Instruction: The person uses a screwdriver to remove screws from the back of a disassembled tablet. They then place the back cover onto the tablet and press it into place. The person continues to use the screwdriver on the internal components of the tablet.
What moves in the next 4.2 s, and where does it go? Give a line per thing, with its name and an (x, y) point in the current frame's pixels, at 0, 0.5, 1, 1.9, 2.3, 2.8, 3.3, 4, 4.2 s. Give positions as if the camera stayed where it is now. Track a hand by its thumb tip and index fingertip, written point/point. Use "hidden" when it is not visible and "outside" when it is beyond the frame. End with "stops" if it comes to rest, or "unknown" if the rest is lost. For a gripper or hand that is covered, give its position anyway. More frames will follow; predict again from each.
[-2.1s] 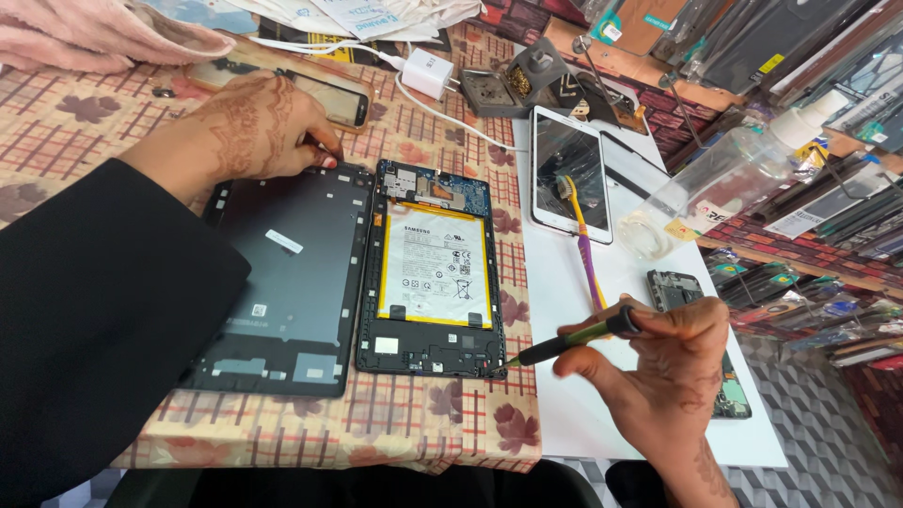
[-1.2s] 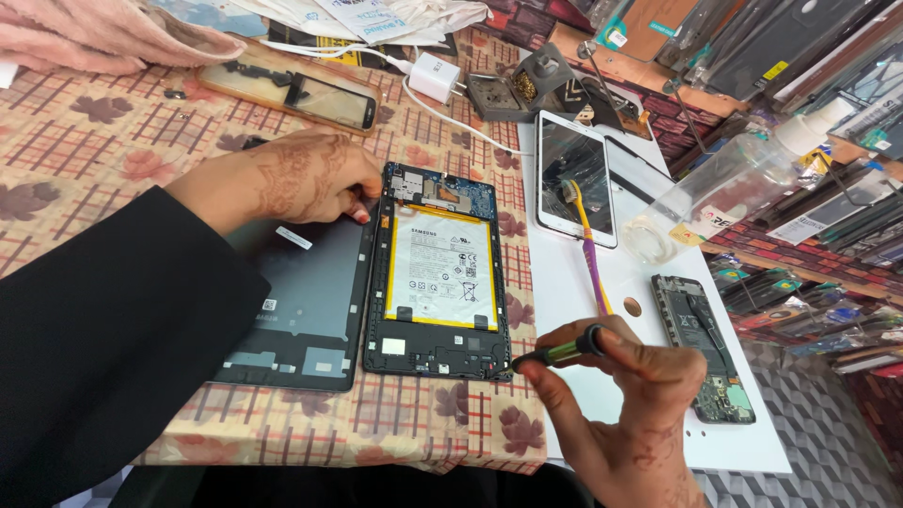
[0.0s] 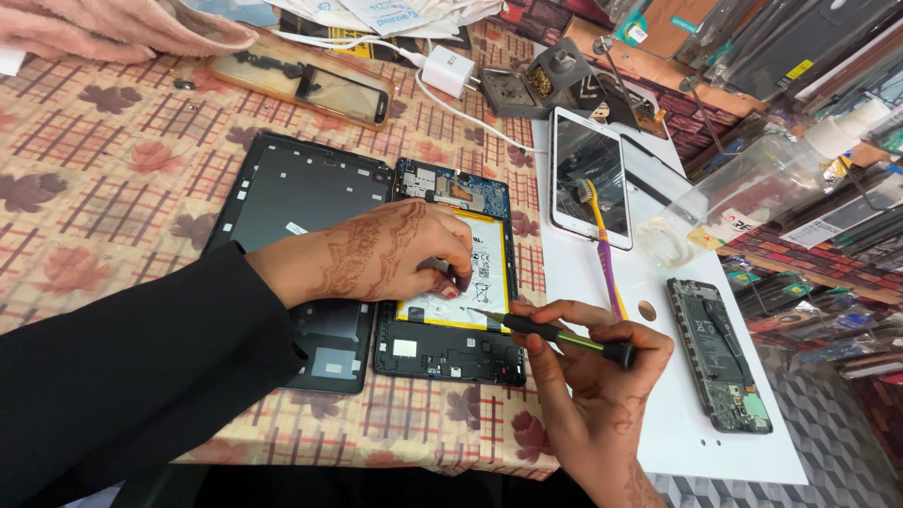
green and black screwdriver: (559, 336) (574, 348) (600, 381) (606, 409) (600, 407) (605, 410) (600, 409) stops
right hand: (538, 348)/(596, 336) (547, 356)/(617, 341) (576, 379)/(657, 389) (593, 411)/(665, 425) (583, 409)/(658, 417) stops

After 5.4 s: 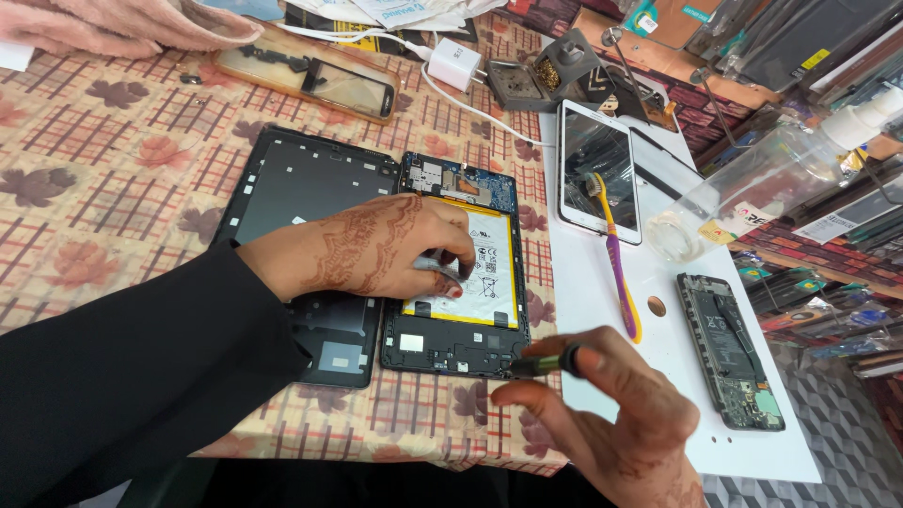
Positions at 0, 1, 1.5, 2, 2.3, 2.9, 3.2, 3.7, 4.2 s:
green and black screwdriver: (545, 364) (598, 346) (594, 346) (574, 386) (566, 352) (583, 347) (585, 375) (578, 375) (585, 386)
left hand: (452, 298)/(462, 271) (455, 373)/(476, 365) (454, 374)/(475, 363) (452, 376)/(473, 365) (453, 375)/(474, 364) (452, 369)/(472, 354) (430, 307)/(453, 277) (430, 313)/(461, 261) (432, 314)/(459, 266)
right hand: (506, 406)/(596, 331) (561, 361)/(676, 321) (557, 364)/(667, 322) (540, 399)/(638, 387) (552, 387)/(636, 345) (532, 397)/(663, 328) (536, 394)/(655, 360) (550, 393)/(633, 378) (535, 390)/(660, 387)

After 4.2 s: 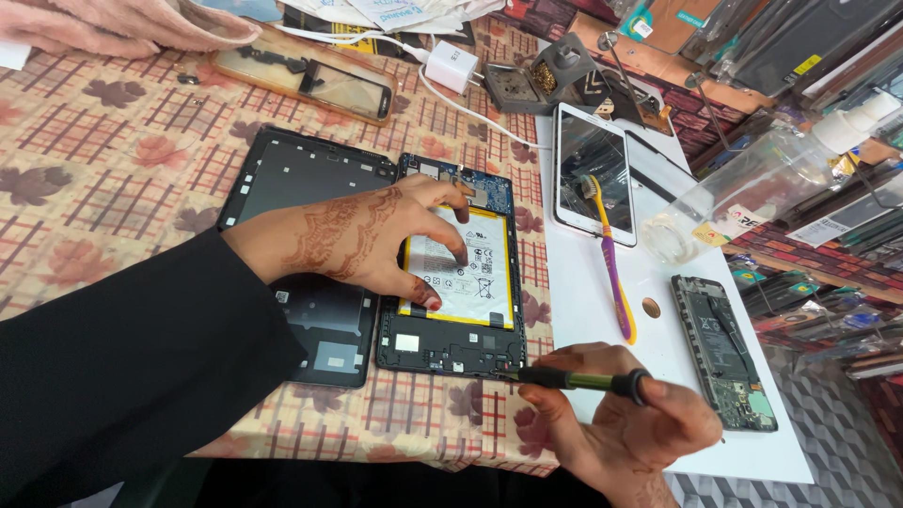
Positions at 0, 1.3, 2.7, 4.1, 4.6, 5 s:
green and black screwdriver: (578, 381) (569, 379) (576, 355) stops
right hand: (529, 386)/(651, 381) (555, 387)/(631, 381) (551, 365)/(632, 336) (534, 378)/(635, 347) (543, 372)/(625, 342) (555, 368)/(624, 337)

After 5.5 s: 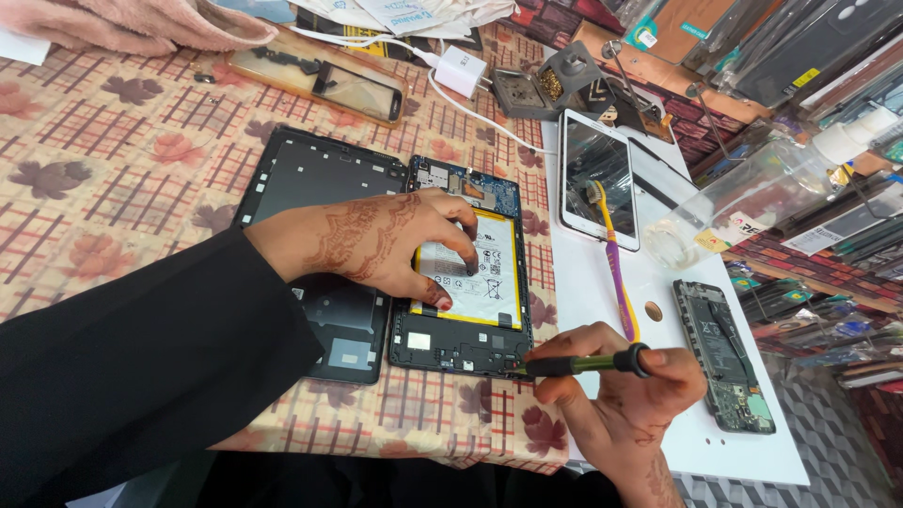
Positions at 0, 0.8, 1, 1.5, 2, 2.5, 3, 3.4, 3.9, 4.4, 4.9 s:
green and black screwdriver: (580, 364) (569, 376) (569, 376) (573, 379) (577, 364) (619, 328) (572, 321) (542, 299) (549, 299) (606, 315) (606, 315)
gray Samsung tablet back cover: (312, 248) (306, 253) (304, 252) (307, 248) (302, 253) (312, 266) (419, 321) (416, 338) (445, 332) (467, 267) (486, 259)
left hand: (438, 312)/(466, 266) (274, 156)/(277, 118) (273, 150)/(273, 119) (265, 142)/(262, 122) (271, 129)/(268, 124) (322, 86)/(355, 89) (368, 198)/(414, 168) (363, 197)/(402, 166) (375, 208)/(392, 181) (383, 137)/(387, 114) (420, 160)/(397, 137)
right hand: (545, 378)/(632, 357) (552, 375)/(620, 376) (552, 375)/(622, 376) (545, 382)/(626, 374) (546, 377)/(625, 350) (581, 354)/(557, 339) (535, 366)/(521, 328) (540, 329)/(543, 299) (561, 334)/(547, 308) (591, 356)/(583, 334) (576, 349)/(676, 284)

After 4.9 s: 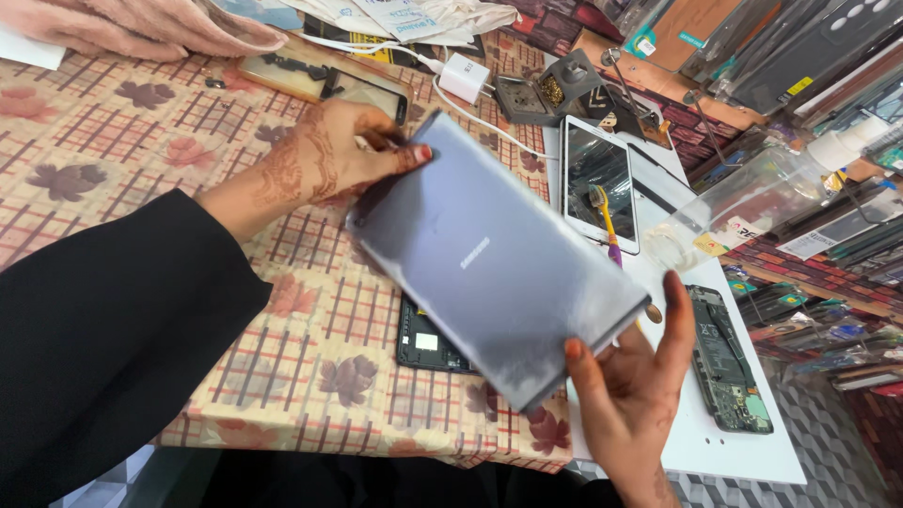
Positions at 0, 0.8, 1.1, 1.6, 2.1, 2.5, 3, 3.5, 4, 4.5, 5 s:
gray Samsung tablet back cover: (491, 260) (509, 242) (490, 242) (481, 252) (479, 243) (474, 260) (474, 265) (475, 266) (472, 266) (474, 264) (484, 259)
left hand: (425, 162)/(402, 139) (397, 186)/(406, 156) (402, 206)/(422, 158) (410, 209)/(423, 164) (411, 222)/(427, 163) (412, 238)/(431, 178) (434, 242)/(433, 149) (428, 262)/(440, 172) (420, 267)/(423, 167) (422, 262)/(428, 164) (482, 213)/(492, 185)
right hand: (579, 348)/(676, 284) (544, 353)/(599, 282) (538, 346)/(547, 288) (550, 345)/(547, 297) (548, 350)/(538, 295) (557, 381)/(527, 323) (539, 373)/(524, 323) (537, 371)/(522, 322) (502, 352)/(512, 303) (528, 312)/(528, 273) (516, 220)/(520, 169)

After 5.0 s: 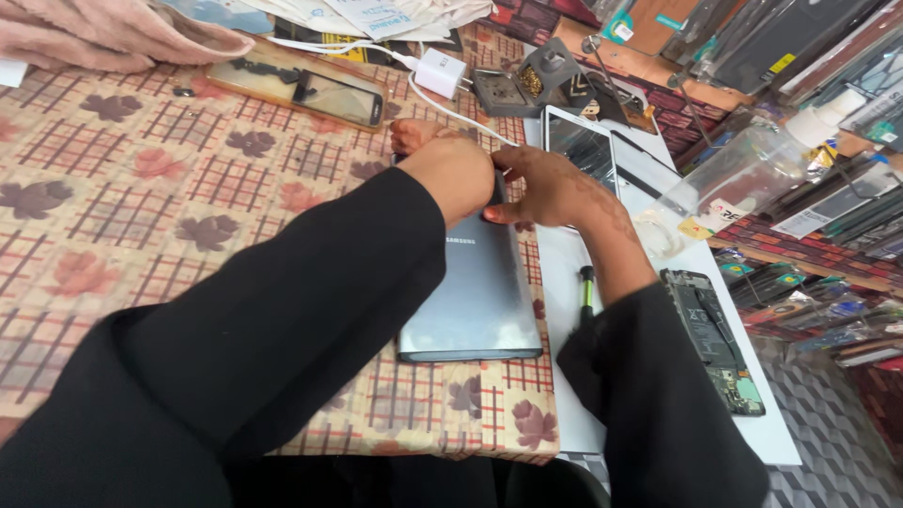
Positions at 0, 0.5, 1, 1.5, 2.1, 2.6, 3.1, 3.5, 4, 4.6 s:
gray Samsung tablet back cover: (466, 260) (458, 272) (451, 289) (453, 274) (464, 229) (464, 221) (460, 228) (458, 231) (456, 235) (455, 242)
left hand: (462, 213)/(470, 184) (404, 184)/(395, 162) (404, 182)/(393, 167) (415, 155)/(402, 156) (392, 84)/(420, 95) (428, 99)/(418, 111) (426, 112)/(419, 118) (415, 106)/(416, 112) (424, 113)/(417, 123) (430, 118)/(420, 122)
right hand: (494, 218)/(495, 166) (497, 233)/(506, 178) (493, 237)/(504, 194) (510, 189)/(496, 169) (522, 149)/(523, 133) (507, 136)/(505, 139) (509, 155)/(505, 146) (494, 146)/(493, 152) (466, 141)/(485, 144) (464, 148)/(477, 150)

